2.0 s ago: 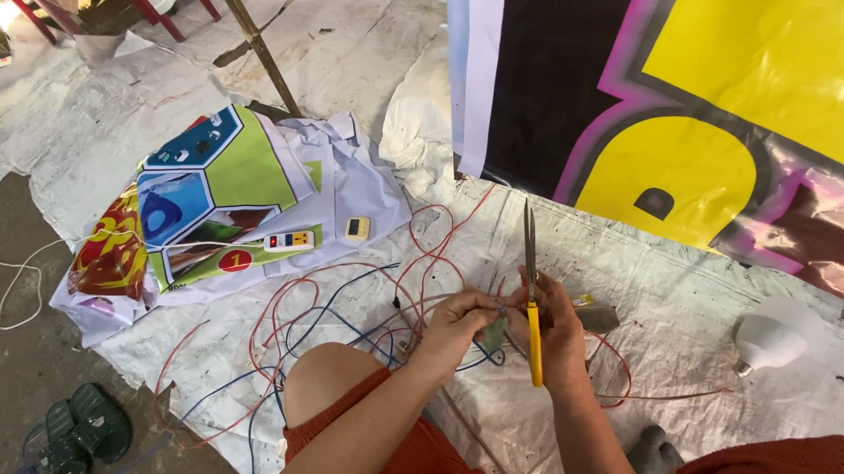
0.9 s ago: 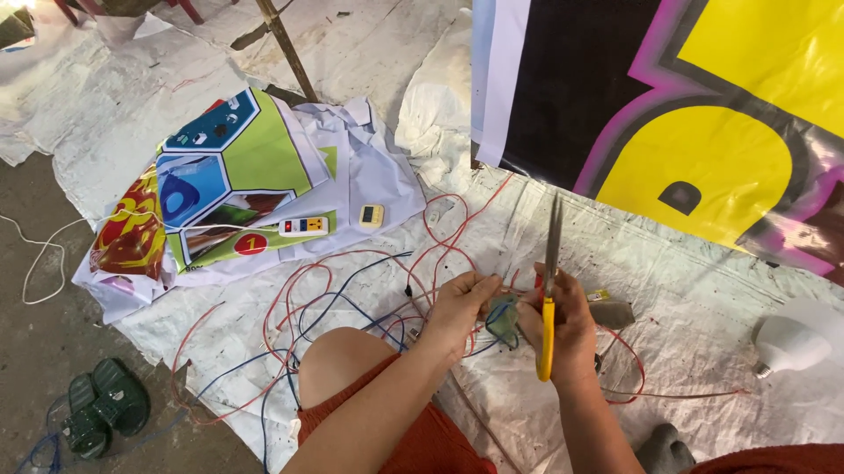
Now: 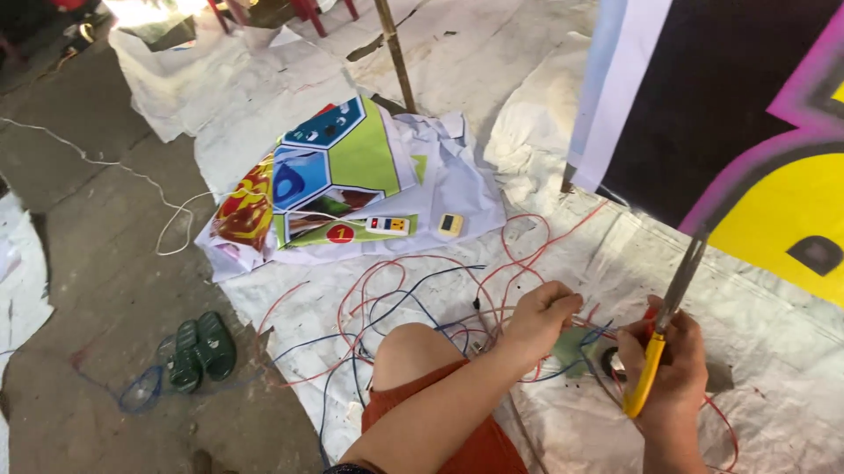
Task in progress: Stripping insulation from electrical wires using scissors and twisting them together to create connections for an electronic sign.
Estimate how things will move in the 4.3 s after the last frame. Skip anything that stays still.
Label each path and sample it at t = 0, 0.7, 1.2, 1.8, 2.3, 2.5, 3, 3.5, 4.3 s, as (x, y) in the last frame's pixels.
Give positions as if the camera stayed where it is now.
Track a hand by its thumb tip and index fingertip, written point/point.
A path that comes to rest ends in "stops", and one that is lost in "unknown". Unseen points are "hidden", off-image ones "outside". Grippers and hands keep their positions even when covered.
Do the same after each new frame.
yellow-handled scissors: (662, 323) (660, 325) (661, 317) (671, 317) (680, 309) (680, 310) (679, 312) (667, 314) (598, 309)
bunch of red and blue wires: (589, 329) (602, 332) (603, 333) (609, 333) (610, 327) (608, 325) (606, 324) (588, 320) (552, 293)
left hand: (575, 302)/(577, 309) (602, 326)/(592, 326) (589, 313)/(601, 316) (598, 329)/(588, 323) (596, 321)/(596, 316) (595, 323)/(583, 320) (585, 304)/(603, 303) (594, 312)/(598, 299) (554, 284)/(562, 272)
right hand: (624, 340)/(653, 304) (624, 341)/(656, 305) (622, 338)/(655, 307) (633, 339)/(659, 304) (638, 334)/(662, 297) (637, 332)/(661, 295) (634, 333)/(663, 297) (610, 326)/(675, 291) (601, 354)/(620, 294)

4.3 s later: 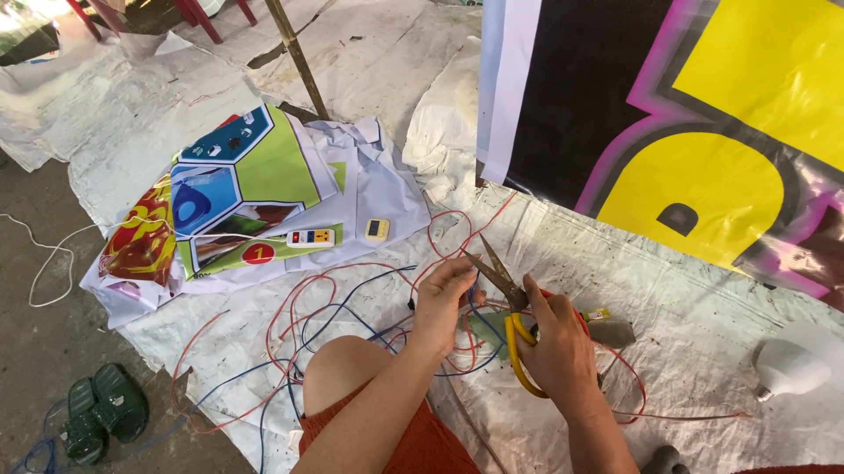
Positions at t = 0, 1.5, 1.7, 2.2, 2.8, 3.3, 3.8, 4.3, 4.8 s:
yellow-handled scissors: (513, 295) (537, 288) (521, 297) (515, 302) (516, 301) (518, 299) (584, 292) (552, 306) (528, 302)
bunch of red and blue wires: (471, 287) (485, 299) (467, 287) (464, 290) (467, 292) (471, 287) (525, 309) (521, 318) (515, 314)
left hand: (472, 278)/(477, 265) (484, 287)/(490, 278) (465, 275)/(467, 266) (465, 278)/(471, 267) (469, 283)/(472, 274) (472, 283)/(473, 273) (510, 312)/(519, 304) (510, 317)/(521, 308) (518, 312)/(521, 306)
right hand: (521, 336)/(529, 278) (514, 311)/(546, 268) (504, 336)/(535, 278) (499, 335)/(529, 281) (500, 331)/(530, 281) (501, 326)/(535, 276) (551, 319)/(570, 267) (531, 318)/(546, 272) (522, 323)/(530, 281)

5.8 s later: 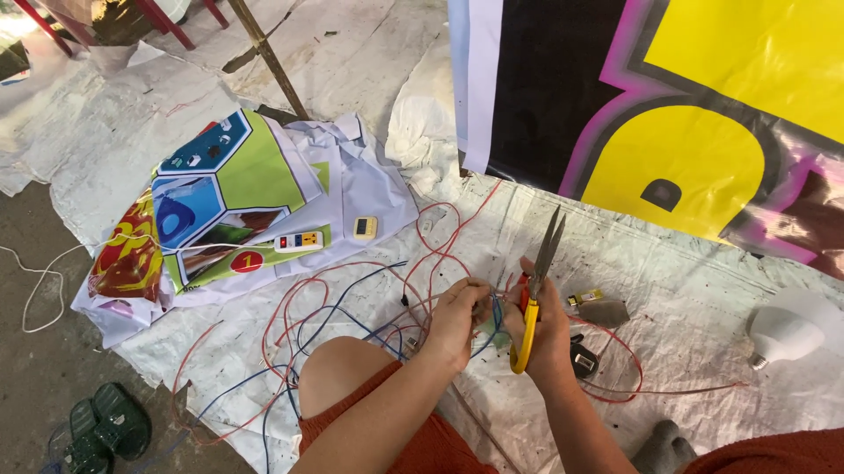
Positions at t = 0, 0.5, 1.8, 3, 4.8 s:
yellow-handled scissors: (534, 286) (542, 286) (523, 287) (536, 279) (610, 277)
bunch of red and blue wires: (497, 300) (504, 300) (502, 296) (518, 294) (582, 297)
left hand: (483, 287)/(489, 288) (499, 296)/(499, 291) (495, 296)/(501, 297) (515, 291)/(521, 299) (296, 188)/(275, 158)
right hand: (506, 310)/(525, 263) (525, 305)/(550, 258) (508, 304)/(535, 253) (533, 301)/(549, 252) (595, 297)/(645, 246)

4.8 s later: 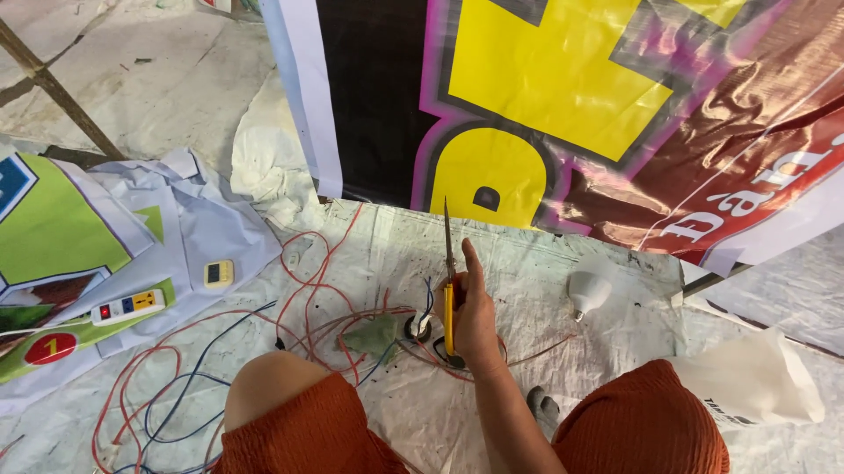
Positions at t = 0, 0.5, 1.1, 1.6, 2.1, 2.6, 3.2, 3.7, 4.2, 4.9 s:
yellow-handled scissors: (450, 276) (446, 276) (447, 282) (445, 260) (442, 274) (458, 280) (478, 299) (508, 287) (482, 297) (461, 303)
bunch of red and blue wires: (431, 300) (427, 298) (428, 306) (426, 284) (424, 300) (439, 306) (461, 301) (471, 294) (435, 276) (436, 280)
right hand: (442, 297)/(470, 245) (438, 298)/(464, 244) (441, 304)/(466, 253) (440, 267)/(460, 231) (441, 296)/(461, 243) (452, 296)/(476, 251) (476, 319)/(503, 255) (487, 308)/(517, 260) (457, 336)/(478, 271) (450, 338)/(450, 294)

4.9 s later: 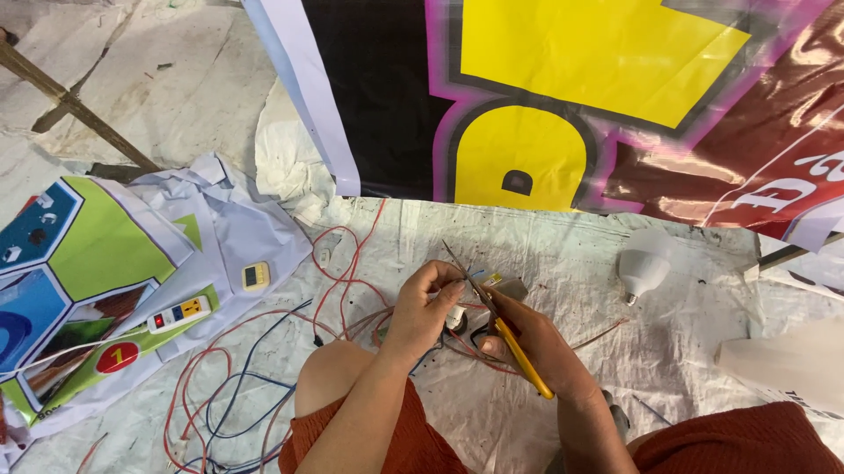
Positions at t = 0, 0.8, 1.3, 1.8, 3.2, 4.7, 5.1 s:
yellow-handled scissors: (491, 307) (494, 299) (485, 303) (521, 282) (459, 297) (436, 299) (437, 297)
bunch of red and blue wires: (462, 280) (455, 280) (452, 283) (451, 282) (398, 274) (395, 283) (397, 284)
left hand: (462, 290)/(461, 285) (454, 283)/(460, 281) (453, 285)/(457, 283) (450, 283)/(455, 281) (400, 279)/(403, 270) (405, 286)/(408, 281) (407, 284)/(408, 283)
right hand: (478, 349)/(480, 294) (483, 330)/(482, 308) (464, 353)/(478, 286) (484, 310)/(503, 266) (444, 348)/(455, 270) (444, 332)/(445, 277) (442, 331)/(447, 276)

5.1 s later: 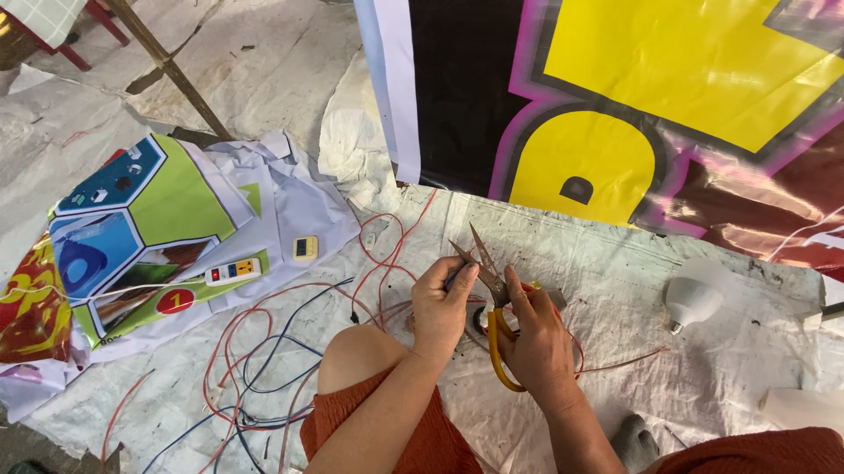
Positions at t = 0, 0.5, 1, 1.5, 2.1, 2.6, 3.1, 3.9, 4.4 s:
yellow-handled scissors: (497, 290) (498, 290) (498, 288) (500, 288) (502, 287) (502, 289) (499, 291) (504, 290) (579, 284)
bunch of red and blue wires: (464, 269) (465, 269) (464, 267) (466, 268) (465, 269) (461, 265) (460, 266) (464, 268) (517, 301)
left hand: (476, 270)/(474, 270) (476, 270)/(474, 272) (474, 272)/(475, 265) (475, 272)/(477, 272) (477, 272)/(476, 272) (473, 271)/(468, 253) (471, 270)/(469, 265) (475, 271)/(472, 275) (510, 288)/(513, 296)
right hand: (497, 324)/(511, 270) (498, 324)/(512, 270) (498, 325)/(512, 269) (498, 324)/(512, 269) (501, 324)/(515, 267) (502, 324)/(512, 269) (498, 326)/(510, 271) (500, 324)/(517, 269) (542, 303)/(564, 261)

